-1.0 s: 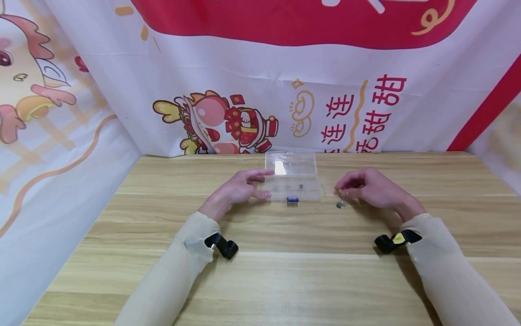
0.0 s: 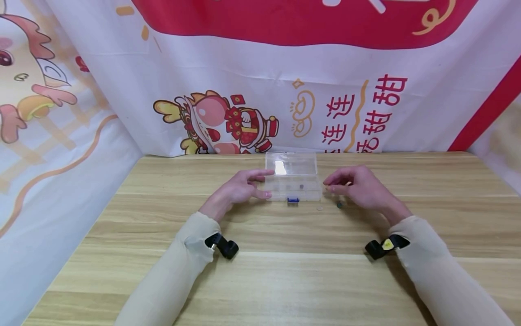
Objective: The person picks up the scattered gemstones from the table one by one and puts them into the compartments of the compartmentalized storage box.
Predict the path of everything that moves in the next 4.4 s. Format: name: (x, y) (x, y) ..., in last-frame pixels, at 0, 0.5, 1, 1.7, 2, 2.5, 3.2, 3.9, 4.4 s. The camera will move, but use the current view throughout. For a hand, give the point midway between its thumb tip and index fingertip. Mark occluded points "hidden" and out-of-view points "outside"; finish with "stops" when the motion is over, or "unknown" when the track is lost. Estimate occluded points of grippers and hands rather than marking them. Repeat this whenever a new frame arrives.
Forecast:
right hand: (322, 186) (317, 188) (314, 189) (314, 190) (314, 190) (314, 190) (319, 191) (331, 194) (336, 203)

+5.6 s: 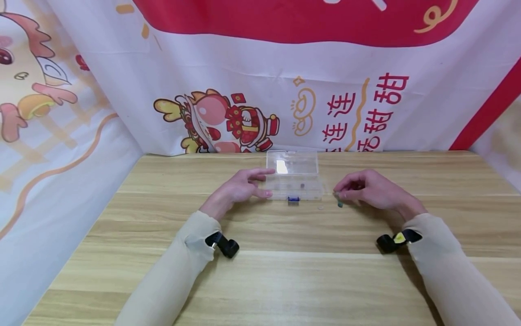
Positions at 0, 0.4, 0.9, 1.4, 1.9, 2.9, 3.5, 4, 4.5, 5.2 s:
pale translucent gemstone: (337, 196) (334, 189) (328, 186) (322, 186) (313, 186) (305, 189) (305, 190) (305, 190) (304, 191) hidden
right hand: (332, 193) (329, 189) (324, 187) (318, 186) (310, 185) (302, 190) (302, 190) (302, 190) (302, 190) (319, 188)

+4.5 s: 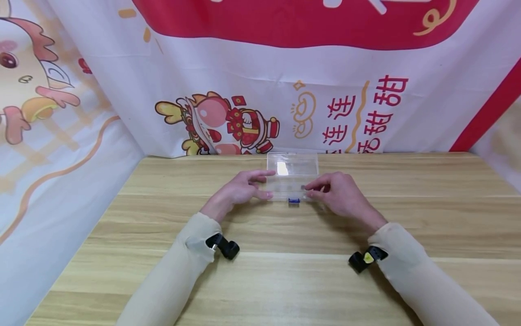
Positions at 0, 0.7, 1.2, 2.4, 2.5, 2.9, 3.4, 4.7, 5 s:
dark green gemstone: (340, 206) (340, 206) (340, 206) (338, 205) (338, 205) (335, 201) (332, 193) (309, 189) (300, 187)
right hand: (302, 191) (319, 190) (330, 200) (332, 205) (332, 205) (332, 199) (329, 192) (307, 188) (297, 186)

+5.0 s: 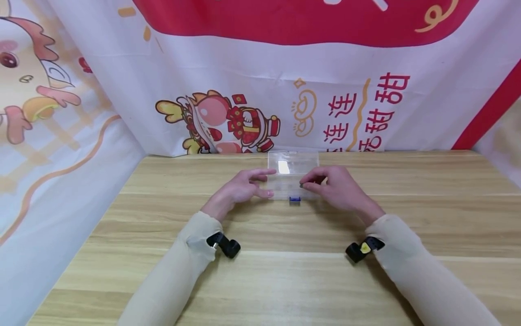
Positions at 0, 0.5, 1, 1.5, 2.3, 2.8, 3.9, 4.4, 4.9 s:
dark green gemstone: (301, 186) (290, 186) (288, 187) (289, 189) (290, 190) (292, 194) stops
right hand: (298, 185) (287, 187) (285, 188) (286, 189) (286, 188) (289, 187) (314, 196) (320, 205) (316, 207)

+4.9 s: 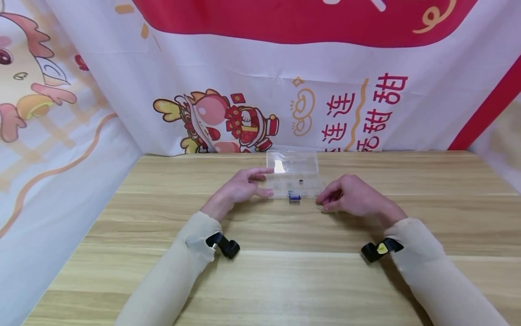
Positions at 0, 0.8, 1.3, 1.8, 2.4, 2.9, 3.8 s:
small clear gemstone: (319, 207) (318, 208) (317, 206) (312, 199) (297, 190) (287, 190) (280, 188)
right hand: (315, 206) (314, 207) (313, 205) (310, 197) (294, 188) (284, 190) (276, 188)

